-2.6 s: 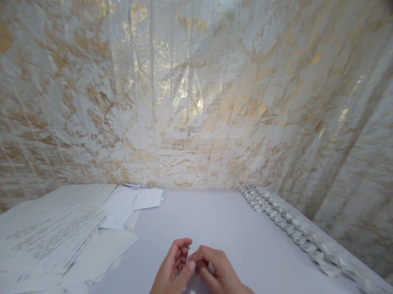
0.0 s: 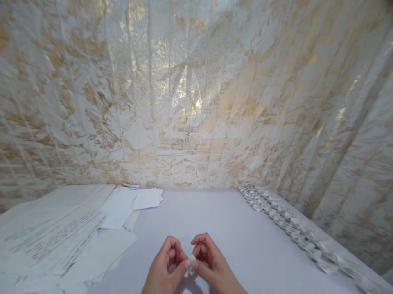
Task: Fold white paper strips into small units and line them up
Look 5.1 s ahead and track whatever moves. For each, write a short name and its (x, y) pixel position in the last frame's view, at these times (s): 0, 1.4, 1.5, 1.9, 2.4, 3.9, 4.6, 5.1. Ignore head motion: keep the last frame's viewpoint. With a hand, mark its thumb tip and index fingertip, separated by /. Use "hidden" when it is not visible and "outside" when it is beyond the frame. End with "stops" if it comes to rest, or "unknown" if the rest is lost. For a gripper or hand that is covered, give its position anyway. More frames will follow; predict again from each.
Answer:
small folded white paper: (191, 264) (190, 268) (190, 267) (190, 263) (192, 259) (191, 260) (187, 250) (190, 261)
left hand: (191, 258)/(180, 259) (192, 254)/(185, 268) (191, 251)/(186, 267) (192, 255)/(190, 264) (196, 260)/(191, 269) (189, 259)/(186, 266) (183, 246)/(181, 252) (191, 261)/(191, 264)
right hand: (190, 262)/(192, 249) (191, 267)/(191, 271) (191, 272)/(190, 272) (192, 264)/(193, 272) (194, 261)/(197, 258) (193, 260)/(192, 260) (193, 247)/(195, 256) (189, 263)/(192, 271)

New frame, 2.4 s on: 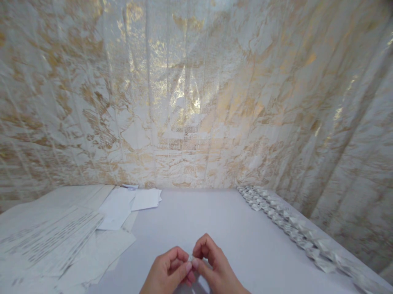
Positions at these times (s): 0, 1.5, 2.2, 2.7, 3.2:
small folded white paper: (190, 260) (190, 260) (186, 250) (189, 262) (189, 260)
left hand: (195, 260)/(190, 269) (188, 259)/(185, 267) (181, 247)/(179, 253) (190, 262)/(190, 264) (187, 260)/(189, 269)
right hand: (193, 262)/(196, 259) (192, 260)/(191, 260) (192, 248)/(194, 256) (187, 263)/(191, 271) (189, 264)/(190, 272)

